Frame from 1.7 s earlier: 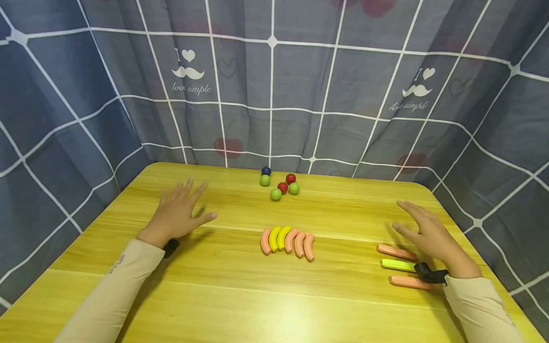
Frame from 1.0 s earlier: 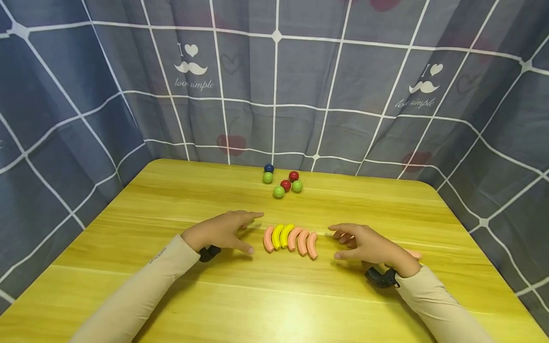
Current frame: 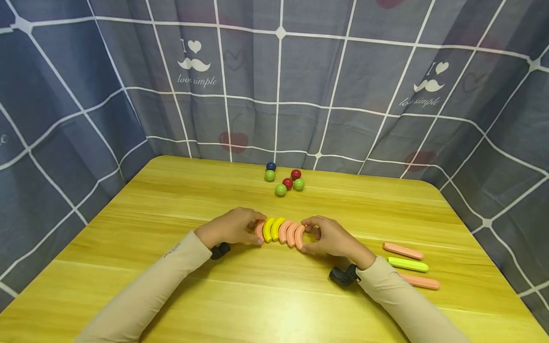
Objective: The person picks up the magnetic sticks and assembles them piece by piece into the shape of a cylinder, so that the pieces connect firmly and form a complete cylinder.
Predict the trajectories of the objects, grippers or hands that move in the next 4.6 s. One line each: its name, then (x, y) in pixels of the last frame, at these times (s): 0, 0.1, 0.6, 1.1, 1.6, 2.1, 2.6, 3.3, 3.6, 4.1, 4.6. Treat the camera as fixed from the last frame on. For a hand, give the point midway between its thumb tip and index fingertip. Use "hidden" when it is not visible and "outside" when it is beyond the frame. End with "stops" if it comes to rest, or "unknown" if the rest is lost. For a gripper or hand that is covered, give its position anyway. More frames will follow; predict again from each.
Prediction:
bunch of pink and yellow curved magnetic sticks: (275, 229) (270, 227) (248, 216) (245, 215) (247, 214) (247, 214) (247, 214) (247, 214) (247, 214) (247, 214) hidden
pink curved magnetic stick: (298, 237) (293, 234) (269, 224) stops
pink curved magnetic stick: (290, 234) (285, 232) (261, 220) stops
left hand: (263, 232) (257, 231) (234, 218) (232, 217) (232, 218) (236, 216) (237, 215) (240, 215) (245, 214) (257, 215) (269, 219)
right hand: (300, 238) (295, 237) (270, 226) (268, 222) (289, 203) (311, 185) (306, 182) (299, 184) (298, 184) (300, 186) (302, 188)

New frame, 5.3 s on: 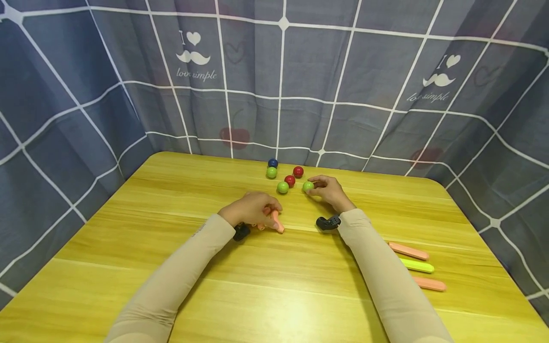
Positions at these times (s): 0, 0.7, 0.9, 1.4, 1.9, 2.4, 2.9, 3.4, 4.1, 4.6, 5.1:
pink curved magnetic stick: (277, 222) (284, 221) (287, 220) (289, 218) (289, 216) (290, 216) (290, 217) (290, 219) (286, 218) (287, 214) (288, 214)
green magnetic ball: (308, 188) (311, 191) (312, 192) (314, 193) (312, 196) (309, 198) (308, 200) (307, 200) (307, 201) (305, 202) (301, 203)
right hand: (307, 187) (310, 191) (311, 191) (312, 193) (311, 196) (309, 200) (308, 201) (307, 200) (306, 201) (305, 202) (301, 204)

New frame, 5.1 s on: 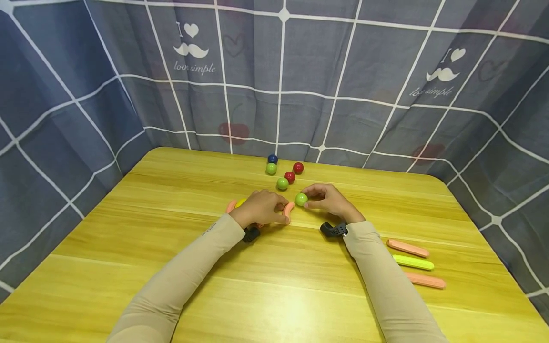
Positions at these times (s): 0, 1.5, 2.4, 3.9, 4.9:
pink curved magnetic stick: (287, 211) (300, 224) (304, 230) (301, 238) (299, 232)
green magnetic ball: (301, 200) (292, 206) (292, 213) (282, 233) (282, 230)
red magnetic ball: (298, 168) (298, 168) (298, 168) (299, 169) (311, 192)
left hand: (287, 218) (291, 206) (293, 217) (283, 237) (281, 234)
right hand: (301, 201) (297, 207) (310, 183) (298, 167) (310, 192)

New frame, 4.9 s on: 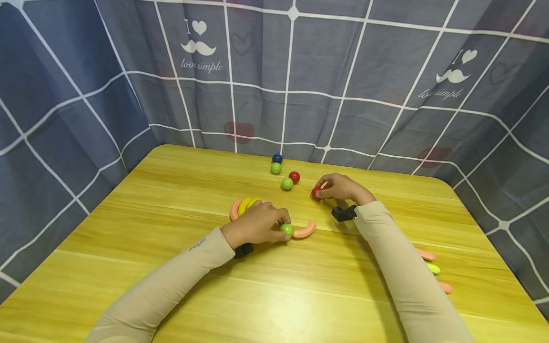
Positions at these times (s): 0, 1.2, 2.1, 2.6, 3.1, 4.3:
red magnetic ball: (317, 192) (319, 212) (321, 216) (321, 216) (324, 216) (323, 227)
left hand: (287, 235) (289, 234) (291, 232) (286, 222) (269, 207) (276, 220)
right hand: (315, 192) (317, 212) (320, 219) (321, 218) (324, 219) (310, 236)

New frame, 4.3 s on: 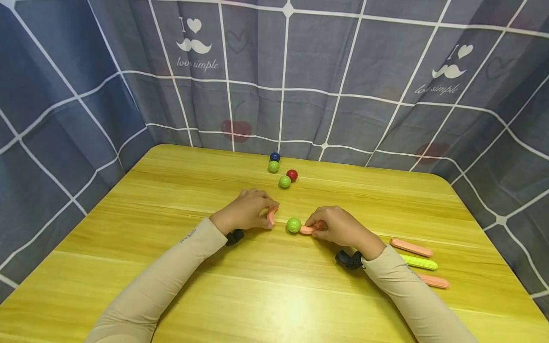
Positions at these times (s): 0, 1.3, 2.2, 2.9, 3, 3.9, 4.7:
pink curved magnetic stick: (272, 216) (281, 224) (288, 210) stops
green magnetic ball: (294, 225) (297, 230) (293, 230) (290, 230) (290, 230) (284, 233) (284, 233)
left hand: (274, 218) (279, 230) (292, 215) (291, 211) (291, 211) (288, 208) (288, 214)
right hand: (308, 234) (311, 238) (309, 237) (305, 239) (305, 238) (322, 196) (293, 179)

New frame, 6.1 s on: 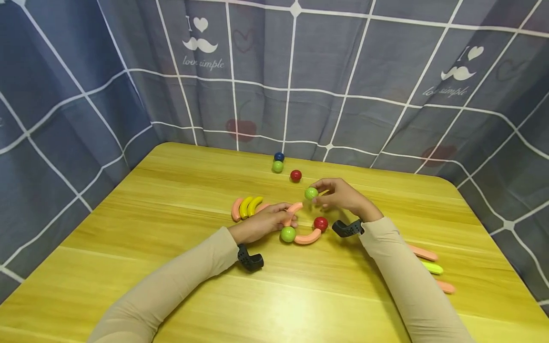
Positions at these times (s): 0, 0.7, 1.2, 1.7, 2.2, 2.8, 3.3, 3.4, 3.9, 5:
pink curved magnetic stick: (293, 210) (292, 211) (288, 214) (289, 214) (289, 214) (287, 214) (287, 214) (287, 214) (288, 215) (289, 222)
green magnetic ball: (311, 193) (308, 202) (304, 203) (304, 204) (304, 204) (301, 202) (300, 201) (301, 201) (301, 201) (300, 214)
right hand: (310, 198) (307, 206) (303, 206) (313, 209) (318, 222) (324, 227) (326, 227) (326, 227) (326, 227) (281, 194)

